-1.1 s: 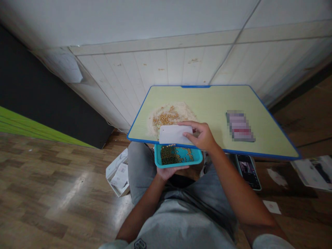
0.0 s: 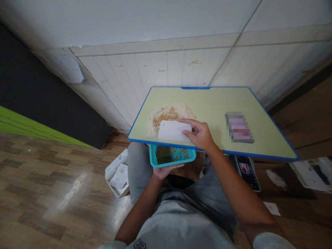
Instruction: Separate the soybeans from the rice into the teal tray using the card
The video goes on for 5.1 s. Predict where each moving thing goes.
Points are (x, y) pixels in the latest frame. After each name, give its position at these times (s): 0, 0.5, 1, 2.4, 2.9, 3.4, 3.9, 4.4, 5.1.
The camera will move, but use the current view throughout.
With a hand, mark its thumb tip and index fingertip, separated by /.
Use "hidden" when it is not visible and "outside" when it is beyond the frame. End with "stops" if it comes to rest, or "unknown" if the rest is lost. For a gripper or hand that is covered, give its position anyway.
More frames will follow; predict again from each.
white card: (175, 131) (172, 132) (171, 132) (177, 127) (182, 124) (183, 123) (184, 123) stops
right hand: (182, 132)/(176, 122) (178, 133)/(171, 123) (178, 132)/(172, 123) (185, 129)/(179, 119) (189, 127)/(185, 117) (191, 127)/(187, 116) (191, 125)/(188, 114) (193, 125)/(189, 114) (194, 125)/(190, 114)

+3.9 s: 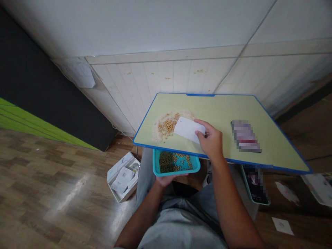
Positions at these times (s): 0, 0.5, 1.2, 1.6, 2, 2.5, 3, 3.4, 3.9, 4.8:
white card: (189, 129) (190, 129) (192, 129) (194, 129) (196, 126) (197, 126) (195, 126) (193, 127) (190, 128) (187, 130)
right hand: (197, 132)/(193, 121) (198, 132)/(194, 122) (200, 133)/(196, 121) (201, 132)/(198, 120) (203, 130)/(201, 118) (204, 130)/(202, 118) (202, 130)/(199, 119) (200, 131)/(197, 119) (197, 132)/(192, 121) (195, 133)/(190, 123)

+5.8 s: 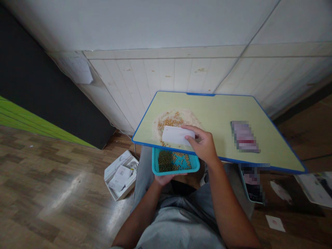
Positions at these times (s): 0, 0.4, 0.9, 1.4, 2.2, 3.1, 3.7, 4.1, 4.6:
white card: (178, 136) (175, 138) (174, 139) (174, 140) (165, 139) (175, 138) (192, 125) (191, 128) (195, 128)
right hand: (186, 136)/(180, 127) (183, 137)/(176, 129) (182, 139)/(176, 130) (182, 139)/(177, 131) (172, 138)/(165, 132) (183, 138)/(178, 131) (199, 129)/(196, 119) (198, 131)/(196, 121) (202, 132)/(199, 123)

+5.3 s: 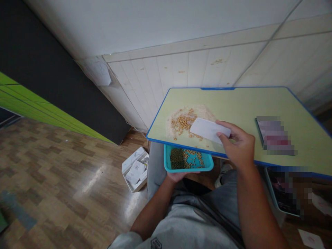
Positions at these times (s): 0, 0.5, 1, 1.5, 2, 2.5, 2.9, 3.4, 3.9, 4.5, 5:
white card: (210, 130) (208, 130) (206, 132) (203, 136) (202, 139) (190, 137) (190, 134) (187, 138) (206, 133) (202, 137) (206, 135)
right hand: (218, 133)/(215, 123) (216, 134)/(213, 125) (215, 133)/(210, 125) (211, 136)/(206, 128) (210, 140)/(205, 132) (198, 136)/(191, 128) (199, 134)/(191, 127) (195, 137)/(187, 130) (214, 134)/(209, 125) (211, 138)/(205, 130) (215, 136)/(210, 128)

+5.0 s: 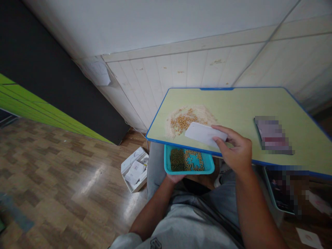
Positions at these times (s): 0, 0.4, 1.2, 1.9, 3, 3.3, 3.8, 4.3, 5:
white card: (205, 135) (199, 138) (209, 133) (216, 126) (211, 130) (208, 133) (202, 138) (201, 139) (178, 135)
teal plastic tray: (189, 160) (189, 159) (188, 160) hidden (188, 160) (189, 160) (188, 159) (189, 159) (181, 156)
right hand: (214, 136)/(210, 128) (207, 140)/(201, 131) (217, 135)/(213, 126) (224, 132)/(224, 120) (219, 134)/(216, 124) (216, 136)/(213, 127) (212, 139)/(206, 131) (210, 140)/(205, 132) (187, 136)/(177, 129)

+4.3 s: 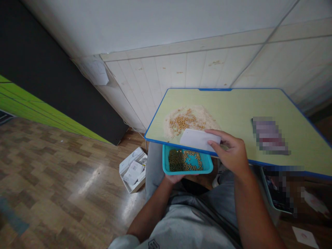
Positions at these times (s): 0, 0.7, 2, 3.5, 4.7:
white card: (200, 140) (176, 136) (201, 133) (200, 122) (200, 124)
teal plastic tray: (187, 160) (180, 157) (189, 160) stops
left hand: (173, 152)/(184, 147) (165, 151)/(176, 145) (173, 155)/(183, 149) stops
right hand: (208, 140)/(203, 133) (185, 137)/(175, 129) (208, 135)/(205, 125) (207, 125)/(201, 116) (209, 127)/(203, 118)

